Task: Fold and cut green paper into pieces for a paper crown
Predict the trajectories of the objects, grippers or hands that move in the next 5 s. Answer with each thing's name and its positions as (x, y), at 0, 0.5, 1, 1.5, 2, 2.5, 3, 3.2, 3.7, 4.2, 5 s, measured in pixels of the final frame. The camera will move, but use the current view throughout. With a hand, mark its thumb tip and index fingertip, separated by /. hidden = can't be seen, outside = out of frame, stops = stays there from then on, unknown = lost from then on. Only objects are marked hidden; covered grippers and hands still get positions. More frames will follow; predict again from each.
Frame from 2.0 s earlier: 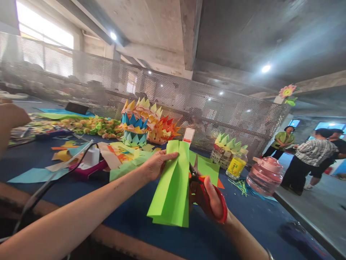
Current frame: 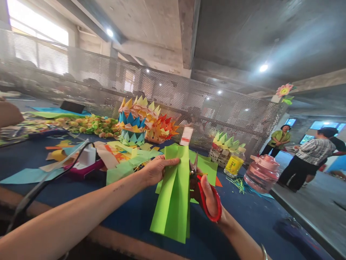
red-handled scissors: (195, 176) (196, 174) (197, 174) (193, 175) (201, 172) (197, 176) (199, 175) (198, 177) (217, 162) (201, 173) (201, 176)
folded green paper: (174, 191) (172, 199) (172, 199) (175, 187) (184, 179) (184, 188) (188, 191) (188, 189) (199, 171) (184, 179) (180, 171)
left hand: (181, 161)/(182, 160) (183, 167)/(184, 166) (184, 168)/(185, 167) (180, 159)/(179, 159) (177, 151)/(182, 159) (171, 157)/(168, 155) (171, 159)/(169, 156) (174, 155)/(171, 152) (182, 160)/(177, 163) (185, 174)/(187, 169) (184, 168)/(185, 163)
right hand: (201, 173)/(187, 162) (202, 171)/(188, 162) (206, 171)/(188, 164) (183, 183)/(186, 176) (190, 175)/(195, 170) (186, 182)/(191, 176) (192, 174)/(197, 171) (188, 177)/(193, 175) (205, 167)/(207, 161) (191, 175)/(193, 170) (189, 178)/(197, 173)

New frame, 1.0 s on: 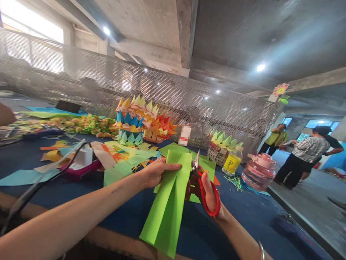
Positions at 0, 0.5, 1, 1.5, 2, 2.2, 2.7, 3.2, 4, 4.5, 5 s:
red-handled scissors: (196, 173) (192, 174) (200, 171) (196, 175) (197, 174) (196, 176) (215, 161) (200, 172) stops
folded green paper: (170, 199) (174, 186) (183, 179) (183, 187) (187, 190) (186, 188) (198, 170) (183, 179) (179, 170) (179, 168) (177, 156)
left hand: (183, 167)/(184, 166) (179, 159)/(178, 158) (175, 150)/(180, 159) (169, 157)/(167, 154) (169, 159)/(168, 155) (172, 155)/(169, 152) (180, 160)/(175, 162) (184, 173)/(186, 168) (183, 167)/(183, 162) (185, 181)/(188, 171) (183, 171)/(185, 165)
right hand: (204, 170)/(186, 163) (182, 182)/(185, 176) (189, 174)/(194, 170) (185, 182)/(190, 175) (190, 173)/(195, 170) (186, 176)/(191, 174) (204, 167)/(205, 160) (189, 174)/(192, 170) (187, 177)/(195, 173) (188, 176)/(196, 172) (185, 178)/(194, 172)

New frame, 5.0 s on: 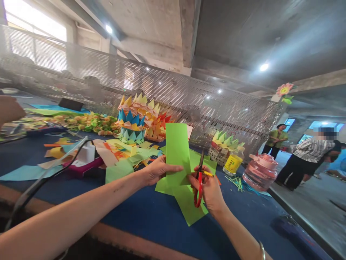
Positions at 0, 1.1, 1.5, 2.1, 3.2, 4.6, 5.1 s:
red-handled scissors: (200, 172) (190, 181) stops
folded green paper: (178, 155) (166, 147) (167, 148) (172, 149) (172, 150) (169, 150) (169, 151)
left hand: (184, 170)/(186, 164) (172, 152)/(173, 147) (172, 153)/(174, 147) (179, 160)/(180, 154) (181, 161)/(182, 156) (175, 153)/(175, 148) (178, 156)/(177, 151)
right hand: (186, 177)/(195, 171) (195, 172)/(182, 186) (196, 172)/(181, 185) (197, 172)/(181, 184) (202, 171)/(184, 180) (196, 176)/(181, 164) (197, 176)/(183, 166)

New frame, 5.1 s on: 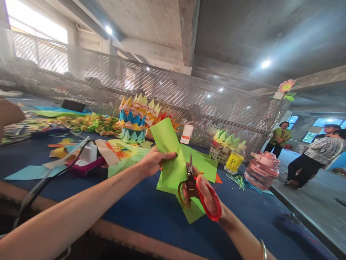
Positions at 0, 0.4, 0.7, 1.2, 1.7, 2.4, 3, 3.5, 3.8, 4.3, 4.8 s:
red-handled scissors: (191, 179) (191, 179) (192, 178) (191, 178) (191, 175) (188, 175) (190, 174) (187, 172) (187, 172) (189, 176) (190, 175)
right hand: (197, 174)/(183, 165) (197, 175)/(182, 164) (198, 174)/(184, 163) (197, 174)/(186, 162) (193, 174)/(184, 169) (189, 175)/(180, 191) (190, 175)/(189, 193) (190, 173)/(179, 185) (186, 175)/(185, 190) (193, 173)/(178, 189) (196, 173)/(184, 194)

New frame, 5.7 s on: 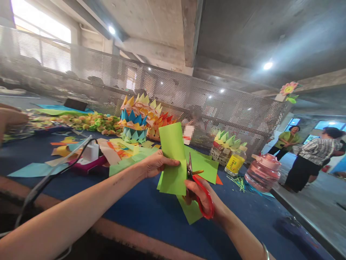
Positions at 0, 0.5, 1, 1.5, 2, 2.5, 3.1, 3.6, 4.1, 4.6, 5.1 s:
red-handled scissors: (190, 176) (188, 176) (189, 176) (190, 176) (193, 174) (192, 174) (192, 175) (192, 174) (194, 173) (195, 172) (197, 171)
folded green paper: (174, 159) (171, 161) (171, 161) (175, 171) (176, 178) (175, 178) (174, 186) (174, 184) (173, 192) (172, 195) (170, 195)
left hand: (182, 164)/(182, 158) (179, 149)/(177, 148) (178, 149)/(176, 148) (181, 157)/(181, 154) (185, 162)/(184, 160) (183, 162)/(184, 158) (182, 156)/(182, 156) (180, 155)/(180, 156) (184, 159)/(183, 160) (185, 162)/(185, 164) (185, 163)/(185, 164)
right hand: (185, 179)/(188, 198) (186, 180)/(187, 200) (189, 178)/(187, 201) (190, 178)/(187, 198) (193, 176)/(186, 196) (192, 175)/(185, 196) (190, 178)/(178, 189) (192, 176)/(178, 187) (195, 174)/(184, 191) (195, 173)/(185, 192) (199, 172)/(189, 194)

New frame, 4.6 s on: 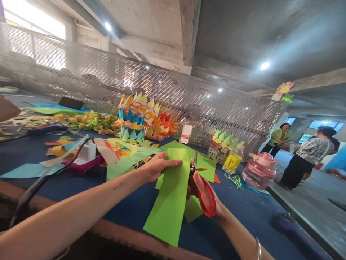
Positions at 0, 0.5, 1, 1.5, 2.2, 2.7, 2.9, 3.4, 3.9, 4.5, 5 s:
red-handled scissors: (194, 170) (195, 170) (200, 169) (197, 170) (215, 163) (210, 164) (206, 164) (209, 163) (202, 169) (197, 178) (202, 175)
folded green paper: (171, 194) (169, 194) (173, 180) (181, 176) (200, 166) (195, 173) (192, 172) (195, 173) (186, 177) (186, 183) (183, 191)
green paper strip: (191, 208) (191, 208) (191, 208) (191, 208) (191, 208) (191, 208) (191, 208) (188, 199) (190, 186) (190, 190) (186, 196)
green paper strip: hidden hidden hidden (173, 161) (164, 181) (157, 170) (139, 148) (133, 151) stops
left hand: (184, 162)/(184, 163) (184, 162)/(184, 163) (178, 153)/(176, 153) (166, 140)/(165, 139) (175, 166)/(173, 159) (158, 166)/(162, 164) (141, 145)/(145, 140) (177, 172)/(174, 166) unknown
right hand: (194, 172)/(183, 190) (198, 171)/(187, 192) (189, 172)/(189, 176) (185, 178)/(190, 176) (204, 164)/(208, 169) (199, 166)/(202, 169) (197, 167)/(201, 171) (199, 166)/(202, 170) (195, 177)/(197, 176) (198, 187)/(199, 189) (198, 179)/(205, 181)

